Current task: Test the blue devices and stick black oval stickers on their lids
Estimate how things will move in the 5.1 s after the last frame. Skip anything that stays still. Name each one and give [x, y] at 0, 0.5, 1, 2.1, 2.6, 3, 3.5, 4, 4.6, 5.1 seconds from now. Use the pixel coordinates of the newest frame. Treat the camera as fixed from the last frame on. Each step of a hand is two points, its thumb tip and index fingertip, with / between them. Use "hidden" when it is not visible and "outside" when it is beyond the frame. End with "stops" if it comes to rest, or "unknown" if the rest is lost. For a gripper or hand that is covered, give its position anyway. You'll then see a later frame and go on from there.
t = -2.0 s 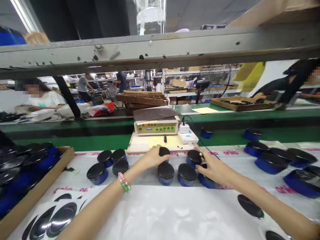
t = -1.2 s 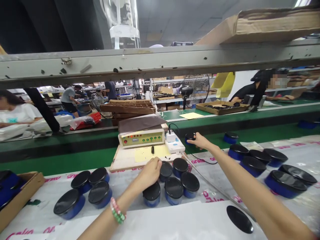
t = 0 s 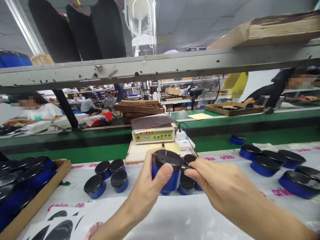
blue oval device with black lid: [165, 184] [165, 184] [165, 184] [165, 184] [168, 184] [182, 179] [153, 164] [130, 168] stops
blue oval device with black lid: [186, 185] [186, 185] [186, 185] [186, 185] [186, 183] [182, 185] [177, 187] stops
blue oval device with black lid: [166, 171] [187, 185] [186, 190] [164, 165] stops
black test cable with plug: [190, 147] [191, 148] [191, 148] [215, 160] [210, 164] [201, 160] [195, 166] hidden hidden hidden
left hand: [167, 163]/[167, 152] [190, 202]/[212, 204] [184, 200]/[203, 220] [171, 165]/[166, 155] [172, 196]/[172, 173] [189, 196]/[179, 159] [150, 190]/[145, 160] [117, 188]/[120, 172] [174, 206]/[168, 177] [176, 178]/[166, 157]
right hand: [190, 173]/[197, 185] [198, 184]/[194, 192] [198, 194]/[197, 203] [225, 151]/[234, 156] [185, 189]/[187, 183] [185, 179]/[183, 167] [147, 160]/[154, 159] [121, 165]/[128, 162] [172, 170]/[170, 166] [173, 163]/[173, 156]

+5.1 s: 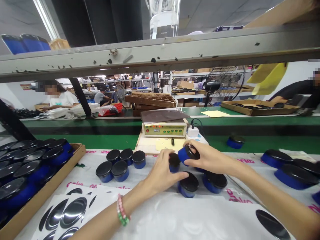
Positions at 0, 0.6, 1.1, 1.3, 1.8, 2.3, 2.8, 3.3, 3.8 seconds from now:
blue oval device with black lid: [189, 154] [176, 168] [135, 171] stops
blue oval device with black lid: [188, 185] [188, 185] [188, 185] [188, 185] [188, 185] [192, 182] [195, 181] stops
blue oval device with black lid: [174, 162] [173, 162] [173, 162] [173, 162] [187, 160] [192, 161] stops
blue oval device with black lid: [235, 141] [235, 141] [235, 141] [235, 141] [235, 141] [226, 139] [198, 150] [176, 143] [176, 138]
black test cable with plug: hidden hidden hidden [215, 154] [234, 164] [236, 167] [241, 147] [205, 132] [204, 131]
left hand: [188, 176]/[177, 153] [178, 177]/[177, 154] [138, 177]/[139, 160] [161, 172]/[161, 155] [193, 164]/[183, 150] [191, 195]/[191, 171] [182, 132]/[203, 141] [174, 133]/[177, 130] [186, 149]/[173, 121]
right hand: [186, 160]/[186, 153] [173, 157]/[175, 158] unknown

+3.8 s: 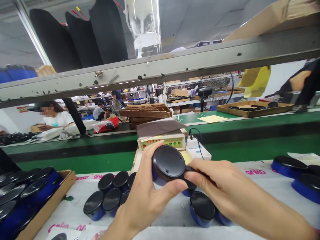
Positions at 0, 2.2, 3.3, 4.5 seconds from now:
blue oval device with black lid: [169, 166] [183, 195] hidden hidden
blue oval device with black lid: [289, 167] [259, 156] [180, 176] [182, 171]
black test cable with plug: [201, 152] [251, 177] [207, 158] [203, 152]
left hand: [182, 181]/[164, 143] [192, 178]/[188, 163] [196, 187]/[179, 157] [193, 194]/[209, 197]
right hand: [187, 171]/[187, 179] [252, 156]/[257, 151] [208, 185]/[229, 203] [196, 177]/[193, 183]

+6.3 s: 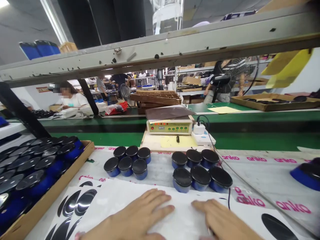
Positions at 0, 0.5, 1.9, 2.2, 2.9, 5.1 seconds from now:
blue oval device with black lid: [201, 177] [208, 178] [210, 185] stops
blue oval device with black lid: [221, 179] [221, 179] [221, 179] [221, 179] [236, 182] [237, 182]
blue oval device with black lid: [179, 161] [179, 161] [179, 161] [179, 161] hidden [156, 171]
blue oval device with black lid: [182, 179] [185, 181] [166, 152] [159, 156] stops
black test cable with plug: [222, 163] [220, 154] [221, 166] [221, 162] [225, 159] [234, 168]
left hand: [165, 239]/[176, 207] [193, 194]/[190, 167] [169, 162]/[169, 145] [168, 167]/[169, 155] [203, 179]/[198, 157] [161, 177]/[165, 164]
right hand: [205, 225]/[200, 221] [206, 185]/[209, 181] [204, 140]/[208, 140] [216, 165]/[225, 163] [230, 174]/[237, 175] [235, 147]/[241, 144]

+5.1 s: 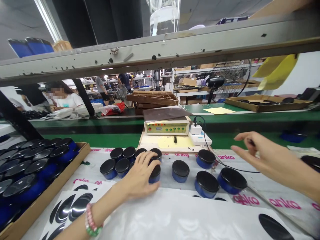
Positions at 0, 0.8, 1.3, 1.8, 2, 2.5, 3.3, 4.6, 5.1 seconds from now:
blue oval device with black lid: [206, 184] [206, 184] [206, 184] [206, 184] [208, 184] [212, 174] [211, 176] stops
blue oval device with black lid: [232, 181] [232, 181] [237, 184] [234, 179] stops
blue oval device with black lid: [181, 171] [186, 162] [207, 158] [203, 157] [200, 156] stops
blue oval device with black lid: [306, 174] [306, 174] [306, 174] [306, 174] [306, 174] [310, 173] [197, 163] [198, 164] [178, 148]
black test cable with plug: [230, 167] [248, 165] [227, 155] [231, 154] [232, 155] [261, 165] [220, 140] [213, 141] [249, 169]
left hand: [159, 178]/[163, 165] [186, 172]/[195, 157] [215, 169]/[205, 153] [219, 171]/[215, 154] [217, 201]/[214, 172] [219, 180]/[214, 159] [206, 158]/[207, 148] [205, 171]/[224, 181] [181, 157]/[186, 135]
right hand: [231, 147]/[237, 144] [271, 145]/[266, 147] [231, 186]/[243, 182] [232, 184]/[242, 180] [236, 189]/[240, 183] [292, 164]/[310, 167] [233, 173]/[234, 186] [218, 174]/[215, 179] [279, 157]/[282, 173]

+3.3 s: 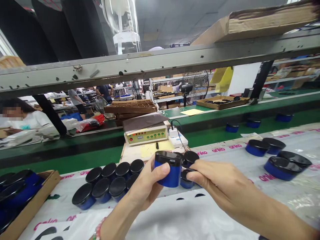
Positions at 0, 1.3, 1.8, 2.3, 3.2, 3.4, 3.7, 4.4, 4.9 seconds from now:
blue oval device with black lid: [168, 169] [168, 168] [156, 156] [172, 162] hidden hidden hidden [165, 162] [165, 162]
blue oval device with black lid: [282, 168] [282, 168] [282, 168] [275, 163] [164, 174] [166, 175] [169, 176] [172, 182] [160, 174]
black test cable with plug: [183, 143] [180, 144] [210, 163] [230, 155] [200, 162] [204, 161] [187, 147] [184, 148] [217, 154]
left hand: [169, 163]/[174, 152] [171, 176]/[184, 181] [159, 164]/[160, 142] [176, 163]/[174, 146] [155, 159]/[163, 153] [174, 179]/[163, 154] [187, 199]/[173, 159] [175, 200]/[192, 205] [165, 185]/[166, 160]
right hand: [190, 172]/[194, 183] [186, 175]/[183, 180] [225, 148]/[230, 161] [260, 150]/[274, 158] [185, 178]/[191, 190] [192, 179]/[195, 196] [189, 181]/[185, 187] [191, 191]/[187, 194] [231, 153]/[229, 154]

